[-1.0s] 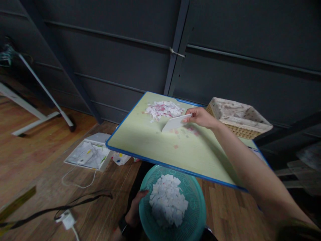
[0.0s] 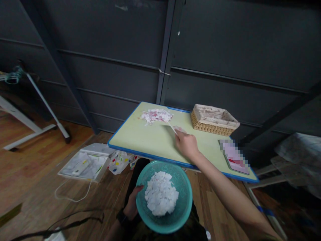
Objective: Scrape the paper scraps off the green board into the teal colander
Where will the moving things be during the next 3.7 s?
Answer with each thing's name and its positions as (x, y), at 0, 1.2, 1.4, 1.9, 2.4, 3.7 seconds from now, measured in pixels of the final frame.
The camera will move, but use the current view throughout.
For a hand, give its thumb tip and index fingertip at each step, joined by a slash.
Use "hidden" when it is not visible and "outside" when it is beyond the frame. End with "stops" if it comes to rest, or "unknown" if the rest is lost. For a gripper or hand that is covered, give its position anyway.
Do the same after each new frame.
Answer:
white plastic scraper card: (170, 130) (181, 138) (181, 134) (219, 119) (220, 122) (161, 121)
teal colander: (164, 196) (159, 192) (158, 191) (158, 191) (158, 191) (164, 195)
left hand: (147, 187)/(151, 184) (143, 185)/(144, 183) (143, 185)/(146, 179) (143, 185)/(146, 179) (142, 184)/(144, 183) (144, 187)/(149, 186)
right hand: (178, 136)/(175, 132) (191, 141)/(189, 143) (189, 135)/(188, 137) (221, 125)/(222, 125) (223, 126)/(225, 125) (168, 120)/(167, 119)

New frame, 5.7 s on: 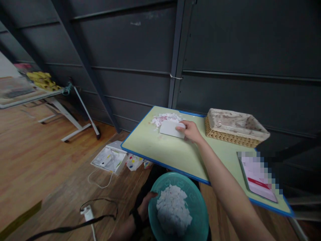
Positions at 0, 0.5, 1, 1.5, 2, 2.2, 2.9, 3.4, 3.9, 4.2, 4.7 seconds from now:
white plastic scraper card: (172, 129) (165, 130) (167, 130) (169, 125) (164, 128) (162, 128) (168, 128) (168, 128) (173, 130) (184, 129) (187, 132)
teal colander: (178, 209) (175, 209) (179, 208) (175, 202) stops
left hand: (157, 195)/(162, 190) (154, 194)/(159, 195) (157, 191)/(164, 190) (155, 187)/(161, 188) (154, 187)/(162, 185) (154, 188)/(161, 185) (155, 186)/(161, 189) (155, 187)/(162, 187) (155, 186)/(162, 186) stops
right hand: (176, 128)/(176, 128) (172, 130)/(170, 127) (173, 129)/(171, 127) (176, 126)/(175, 123) (173, 128)/(170, 126) (170, 130)/(167, 128) (176, 128)/(174, 126) (176, 128)/(174, 126) (180, 128)/(178, 126) (190, 125)/(188, 123) (193, 132)/(192, 130)

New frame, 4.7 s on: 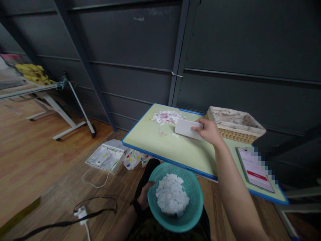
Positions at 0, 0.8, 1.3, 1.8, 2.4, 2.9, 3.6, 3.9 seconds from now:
white plastic scraper card: (188, 129) (191, 137) (191, 137) (193, 137) (192, 138) (192, 145) (178, 147) (174, 155)
teal colander: (175, 197) (176, 196) (175, 196) (175, 196) (174, 196) (173, 194) (161, 182) (162, 183)
small white paper scraps: (176, 135) (176, 135) (176, 135) (176, 135) (176, 135) (176, 135) (172, 154) (166, 164)
left hand: (155, 183)/(162, 181) (156, 183)/(163, 181) (157, 183)/(163, 181) (157, 183)/(162, 183) (157, 183)/(159, 185) (156, 181)/(157, 182) (142, 169)/(145, 165) (142, 169)/(145, 163)
right hand: (193, 128)/(193, 127) (197, 137)/(197, 137) (198, 137)/(196, 136) (199, 138)/(198, 136) (199, 139)/(196, 136) (199, 147)/(197, 145) (188, 152)/(184, 150) (185, 161)/(179, 160)

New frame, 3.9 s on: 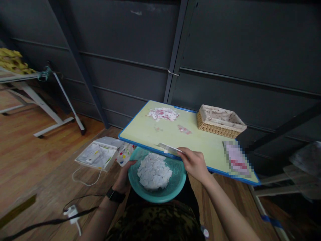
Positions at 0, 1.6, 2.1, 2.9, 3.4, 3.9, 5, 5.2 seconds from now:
white plastic scraper card: (170, 149) (178, 124) (187, 115) (179, 114) (171, 115) (164, 116) stops
teal colander: (157, 175) (167, 188) stops
left hand: (138, 163)/(141, 158) (151, 178)/(154, 176) (150, 178)/(154, 174) (150, 179)/(154, 175) stops
right hand: (180, 154)/(174, 152) (183, 130)/(180, 129) (192, 112)/(192, 115) (185, 113)/(187, 119) (177, 115)/(177, 120) (170, 117)/(168, 119) (170, 117)/(171, 122) (171, 116)/(172, 121)

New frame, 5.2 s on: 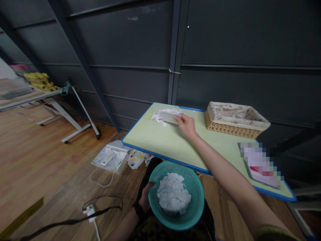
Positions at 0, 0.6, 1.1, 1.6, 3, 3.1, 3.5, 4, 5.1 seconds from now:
white plastic scraper card: (170, 118) (171, 119) (177, 118) (172, 123) (174, 127) (176, 126) (174, 131) (168, 136) (167, 137)
teal colander: (176, 195) (176, 196) (175, 194) (157, 178) (152, 176) stops
small white paper scraps: (165, 125) (165, 125) (165, 125) (165, 129) (159, 137) (159, 137) (157, 138) (154, 148) (153, 149)
left hand: (155, 184)/(162, 182) (156, 184)/(162, 181) (155, 183)/(161, 179) (140, 169)/(143, 165) (132, 163)/(135, 164) stops
right hand: (175, 117)/(177, 123) (176, 117)/(178, 123) (182, 117)/(183, 119) (177, 123)/(179, 123) (179, 123)/(177, 120) (180, 122)/(179, 119) (177, 126)/(179, 123) (171, 133)/(174, 129) (169, 133)/(172, 130)

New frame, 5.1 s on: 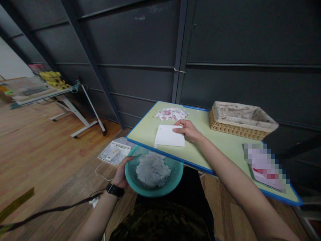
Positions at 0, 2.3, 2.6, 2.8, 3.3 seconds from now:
white plastic scraper card: (170, 135) (182, 113) (170, 116) stops
teal colander: (154, 171) hidden (172, 186) stops
right hand: (172, 131)/(175, 128) (188, 115)/(190, 106) (174, 122)/(174, 111) (175, 123)/(172, 113) (177, 121)/(174, 111)

